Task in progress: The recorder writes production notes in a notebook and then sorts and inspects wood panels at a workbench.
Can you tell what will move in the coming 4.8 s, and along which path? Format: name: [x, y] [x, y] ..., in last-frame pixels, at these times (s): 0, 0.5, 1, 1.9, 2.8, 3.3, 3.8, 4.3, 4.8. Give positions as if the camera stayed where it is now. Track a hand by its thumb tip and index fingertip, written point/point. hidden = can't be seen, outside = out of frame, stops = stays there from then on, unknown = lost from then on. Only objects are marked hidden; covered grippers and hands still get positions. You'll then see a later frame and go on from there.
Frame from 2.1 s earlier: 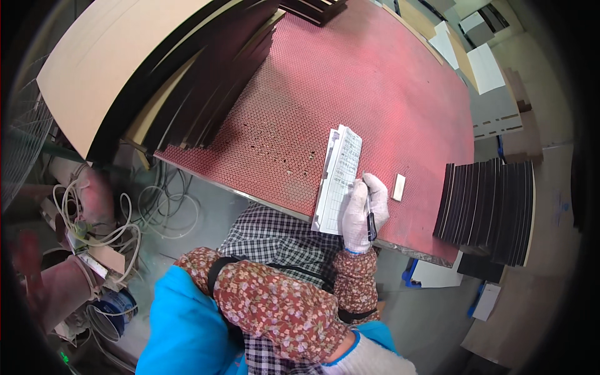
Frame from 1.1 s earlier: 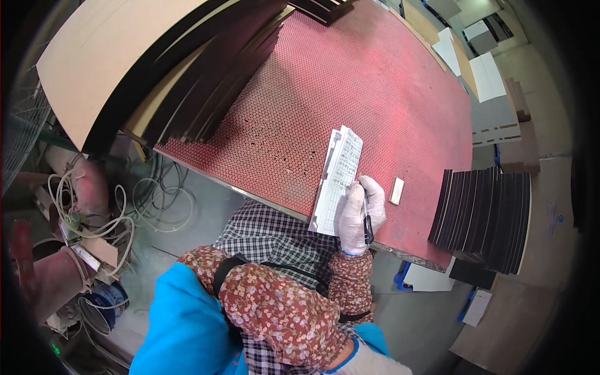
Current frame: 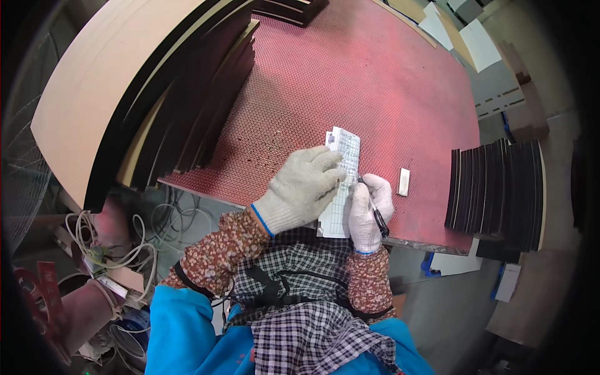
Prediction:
left hand: [336, 187]/[344, 175] [334, 198]/[344, 182] stops

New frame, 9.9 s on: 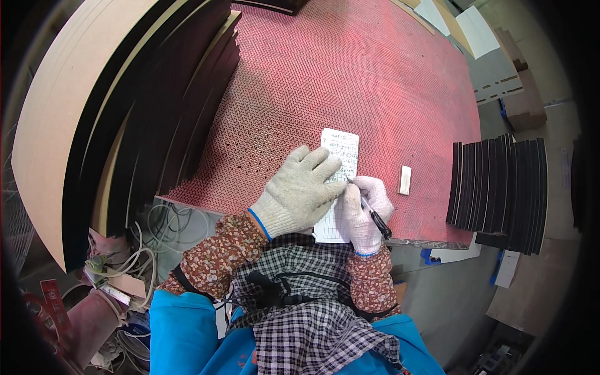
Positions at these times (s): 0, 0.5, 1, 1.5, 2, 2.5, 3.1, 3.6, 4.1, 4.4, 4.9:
white lined notebook: [337, 181] [337, 181] [337, 181] [337, 181] [335, 177] [284, 241] [276, 286] [299, 286] [290, 256] [280, 252] [268, 246]
black pen: [369, 208] [370, 208] [371, 208] [375, 206] [367, 206] [355, 244] [331, 281] [336, 258] [284, 247] [277, 239] [265, 235]
left hand: [330, 200]/[343, 184] [329, 200]/[342, 183] [329, 199]/[342, 184] [326, 186]/[332, 163] [333, 194]/[320, 172] [268, 255]/[276, 232] [260, 282]/[267, 275] [290, 307]/[285, 282] [287, 293]/[278, 263] [280, 281]/[275, 255] [269, 275]/[262, 247]
right hand: [351, 185]/[354, 182] [352, 185]/[354, 182] [352, 184]/[355, 181] [365, 179]/[367, 170] [360, 183]/[366, 170] [357, 243]/[357, 223] [323, 298]/[318, 289] [343, 256]/[341, 242] [293, 262]/[291, 256] [283, 250]/[280, 246] [267, 246]/[272, 241]

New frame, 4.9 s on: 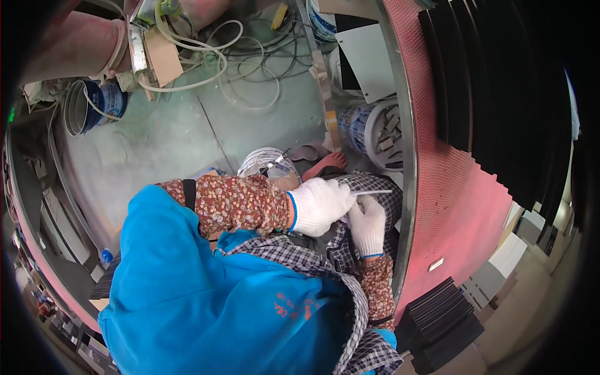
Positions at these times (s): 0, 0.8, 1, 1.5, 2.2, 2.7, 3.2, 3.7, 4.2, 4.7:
white lined notebook: [354, 201] [353, 176] [358, 151] hidden hidden hidden hidden [390, 141] [390, 141] hidden
black pen: [364, 193] [359, 170] hidden hidden hidden hidden hidden hidden hidden hidden
light grey board: [367, 62] [367, 62] [367, 62] [367, 62] [367, 62] [367, 62] [367, 62] [367, 62] [371, 53] [363, 94]
left hand: [324, 216]/[345, 194] [322, 186]/[327, 182] [325, 164]/[329, 162] [342, 139]/[346, 133] [333, 137]/[333, 131] [339, 137]/[339, 132] [361, 124]/[359, 116] [362, 86]/[361, 94] [373, 75]/[372, 74] [340, 123]/[342, 122]
right hand: [351, 199]/[350, 198] [361, 189]/[363, 178] [408, 198]/[415, 186] [429, 193]/[435, 190] [420, 193]/[430, 190] [423, 193]/[432, 190] [429, 200]/[437, 195] [437, 201]/[444, 194] [440, 205]/[446, 199] [441, 200]/[447, 194]

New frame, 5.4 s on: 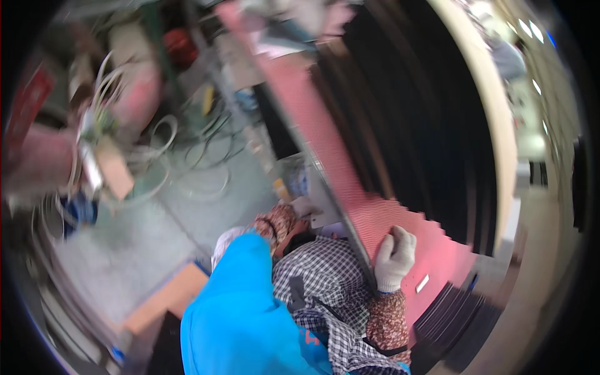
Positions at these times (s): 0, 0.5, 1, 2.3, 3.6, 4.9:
small white block: [422, 283] [422, 283] [422, 283] outside [438, 372] [417, 318]
small bunch of tan wood panels: [480, 339] [480, 339] [480, 339] [480, 339] [473, 325] [432, 285]
left hand: [314, 211]/[316, 207] [291, 209]/[290, 212] [196, 31]/[207, 36] [483, 316]/[473, 306] [466, 302]/[460, 283] [412, 263]/[419, 239]
right hand: [391, 237]/[396, 227] [377, 229]/[384, 222] [408, 264]/[417, 261] outside/[438, 370] [432, 366]/[438, 360] [411, 318]/[410, 317]

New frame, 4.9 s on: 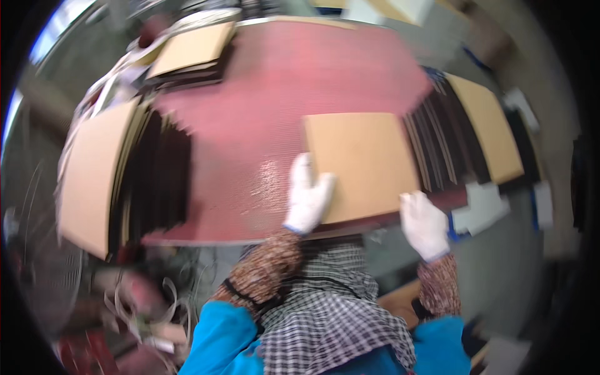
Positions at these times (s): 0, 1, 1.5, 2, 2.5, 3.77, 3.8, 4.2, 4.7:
small white block: [409, 198] [402, 195] [385, 128] [399, 177] [392, 200] [390, 201] [388, 203] [375, 188] [358, 127]
left hand: [326, 176]/[306, 155] [324, 168]/[306, 141] [326, 171]/[308, 143] [327, 168]/[308, 142] [329, 167]/[309, 140] [331, 167]/[312, 140] stops
right hand: [406, 204]/[408, 201] [399, 196]/[404, 197] [383, 130]/[389, 134] [396, 177]/[403, 179] [391, 201]/[398, 205] [387, 200]/[395, 204] [385, 203]/[394, 206] [372, 193]/[376, 190] [355, 133]/[361, 133]

